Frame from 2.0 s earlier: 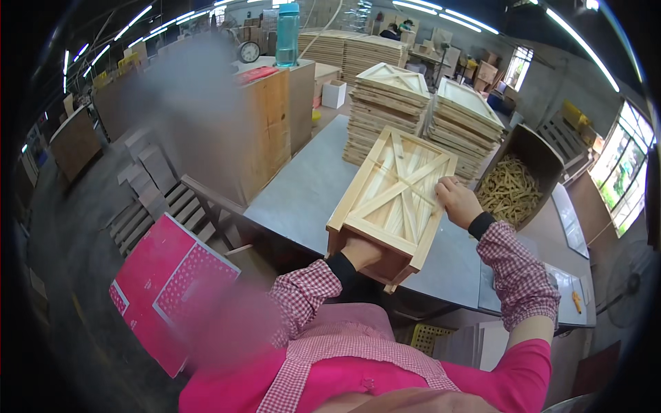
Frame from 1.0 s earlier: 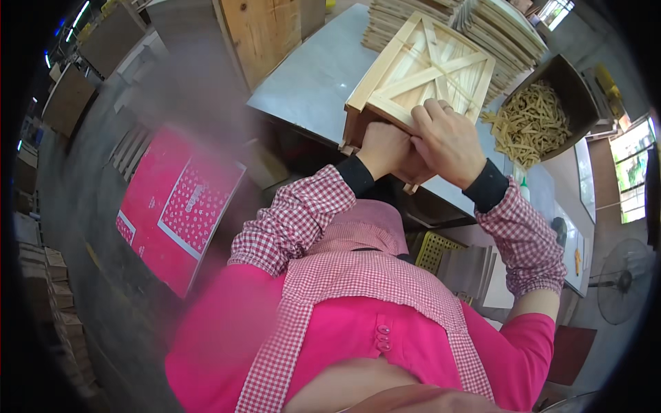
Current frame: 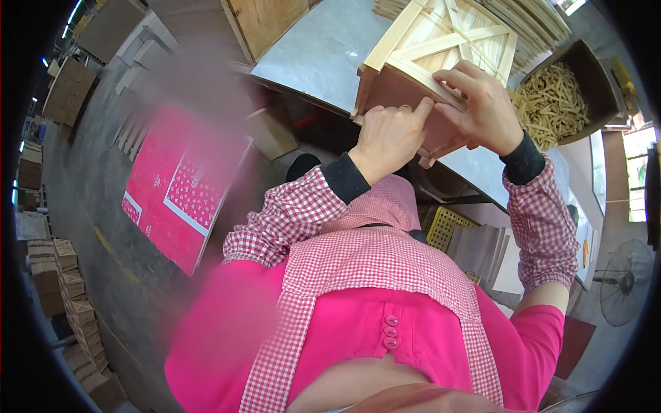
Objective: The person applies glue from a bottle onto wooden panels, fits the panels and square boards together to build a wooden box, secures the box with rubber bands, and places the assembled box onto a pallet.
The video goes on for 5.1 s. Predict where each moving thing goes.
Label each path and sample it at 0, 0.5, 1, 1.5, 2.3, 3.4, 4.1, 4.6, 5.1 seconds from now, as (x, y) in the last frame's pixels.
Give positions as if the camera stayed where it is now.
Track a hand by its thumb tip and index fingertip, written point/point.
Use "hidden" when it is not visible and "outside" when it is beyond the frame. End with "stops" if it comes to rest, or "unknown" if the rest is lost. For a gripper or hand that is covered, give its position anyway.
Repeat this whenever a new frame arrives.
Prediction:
wooden box: (434, 70) (434, 72) (433, 75) (432, 89) (448, 63) (492, 46) (486, 18) (478, 14) (460, 19)
left hand: (420, 128)/(421, 109) (422, 136)/(424, 105) (411, 157)/(416, 133) (366, 73)/(359, 50) (367, 85)/(374, 58) outside outside outside outside
right hand: (447, 102)/(443, 76) (445, 107)/(444, 81) (444, 110)/(442, 84) (492, 112)/(501, 87) (471, 148)/(485, 121) (580, 39)/(566, 34) outside/(536, 5) (529, 3)/(523, 18) (518, 6)/(518, 20)

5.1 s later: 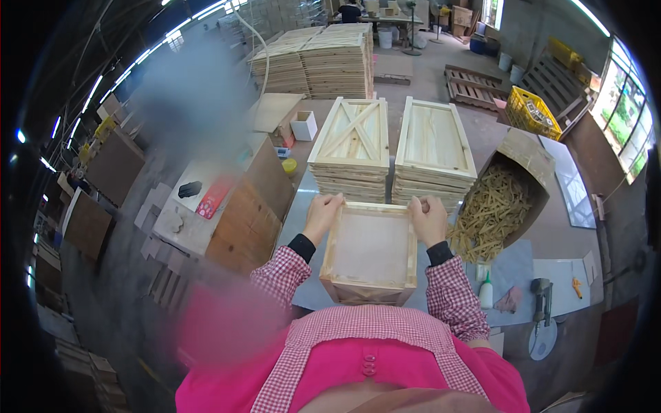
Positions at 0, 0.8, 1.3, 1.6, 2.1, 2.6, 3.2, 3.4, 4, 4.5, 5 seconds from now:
wooden box: (370, 251) (370, 250) (362, 239) (367, 255) (377, 263) (367, 261) (362, 269) (363, 267) (374, 257) stops
tan rubber band: hidden hidden hidden hidden hidden hidden hidden hidden (476, 211) (380, 258) (371, 254)
left hand: (343, 197)/(342, 204) (335, 195)/(346, 207) (300, 209)/(315, 213) (295, 260)/(311, 261) (353, 198)/(362, 204) (331, 196)/(335, 207) (327, 193)/(331, 208) (327, 193)/(330, 208) (361, 203)/(356, 187) (356, 282)/(352, 276) (313, 255)/(307, 251)
right hand: (416, 199)/(421, 206) (413, 198)/(412, 207) (415, 243)/(415, 247) (423, 219)/(427, 229) (428, 218)/(429, 226) (428, 218)/(427, 220) (467, 232)/(468, 238) (469, 235)/(469, 238) (480, 202)/(481, 200) (403, 273)/(406, 268) (435, 272)/(451, 267)

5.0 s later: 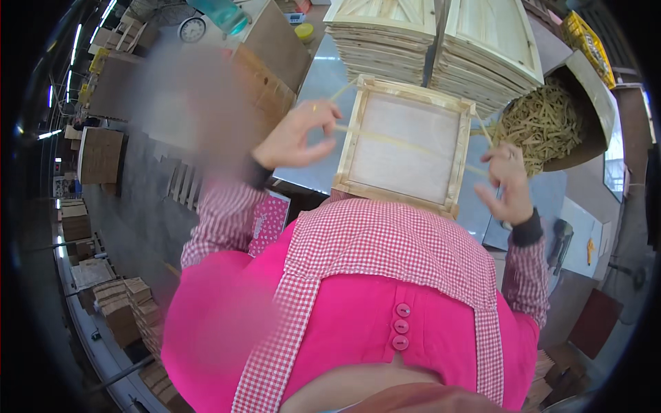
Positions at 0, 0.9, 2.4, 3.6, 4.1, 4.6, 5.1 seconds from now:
wooden box: (403, 148) (398, 147) (393, 157) (400, 160) (390, 148) (374, 130) (423, 162)
tan rubber band: (405, 145) (388, 195) (381, 191) hidden hidden hidden hidden
left hand: (328, 140)/(319, 134) (338, 181)/(335, 150) (391, 56)/(390, 52) (352, 120)/(362, 121) (338, 112)/(347, 115) (322, 141)/(324, 130) (370, 148)/(388, 149)
right hand: (481, 186)/(501, 186) (432, 209)/(450, 191) (416, 216)/(409, 204) (465, 154)/(468, 133) (462, 146)/(469, 120) (460, 164)/(455, 159) (475, 221)/(478, 204)

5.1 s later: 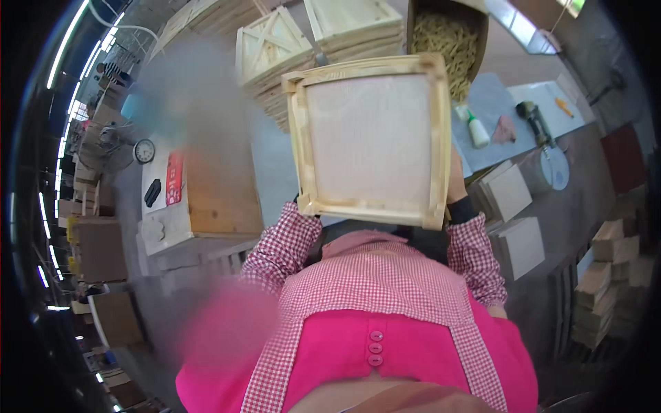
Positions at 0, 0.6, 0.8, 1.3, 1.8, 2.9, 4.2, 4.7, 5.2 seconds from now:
wooden box: (370, 142) (348, 116) (346, 119) (334, 136) (331, 148) (346, 140) (346, 171) (369, 161) (355, 149)
tan rubber band: hidden hidden hidden (298, 148) (300, 145) (309, 172) hidden hidden (416, 99)
left hand: (320, 155)/(337, 151) (257, 137)/(301, 126) (266, 146)/(303, 134) (285, 139)/(297, 138) (267, 123)/(273, 123) (276, 180)/(292, 162) (305, 135)/(295, 122) (315, 137)/(311, 123) (303, 151)/(296, 142)
right hand: (441, 150)/(435, 139) (446, 139)/(423, 125) (444, 127)/(424, 117) (337, 66)/(335, 56) (288, 118)/(284, 94) (280, 113)/(274, 91) (325, 188)/(325, 170) (430, 107)/(434, 97) (428, 127)/(421, 128)

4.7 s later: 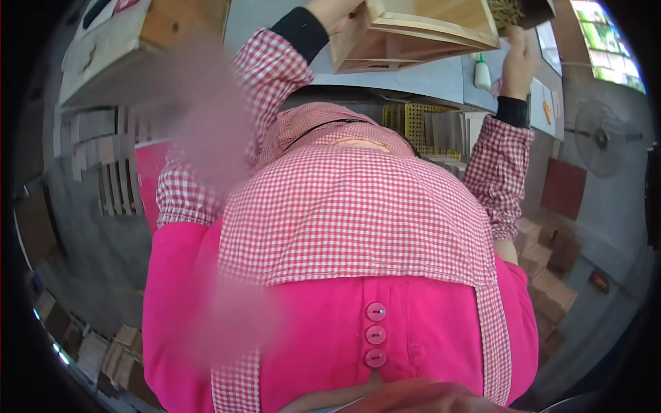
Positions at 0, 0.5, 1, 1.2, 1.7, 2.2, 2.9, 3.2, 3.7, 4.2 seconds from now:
wooden box: (413, 29) (408, 9) outside outside outside outside outside outside outside outside
left hand: outside outside (458, 53)/(436, 28) (451, 47)/(433, 29) (447, 48)/(433, 32) (441, 50)/(425, 27) (472, 58)/(440, 39) (496, 53)/(472, 32) unknown
right hand: (515, 28)/(517, 25) (489, 39)/(478, 35) (474, 32)/(469, 28) (473, 33)/(470, 30) (470, 39)/(470, 29) (402, 35)/(399, 39) outside outside unknown

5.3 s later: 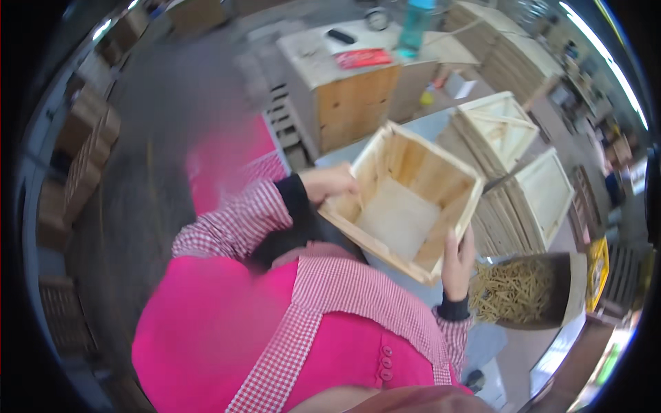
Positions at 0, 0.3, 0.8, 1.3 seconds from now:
wooden box: (403, 201) (255, 197) (214, 141) (233, 108)
left hand: (362, 190)/(364, 181) (221, 216)/(227, 204) (196, 166)/(198, 163) (214, 126)/(216, 125)
right hand: (452, 231)/(463, 213) (330, 184)/(328, 163) (353, 207)/(353, 206) (338, 247)/(341, 250)

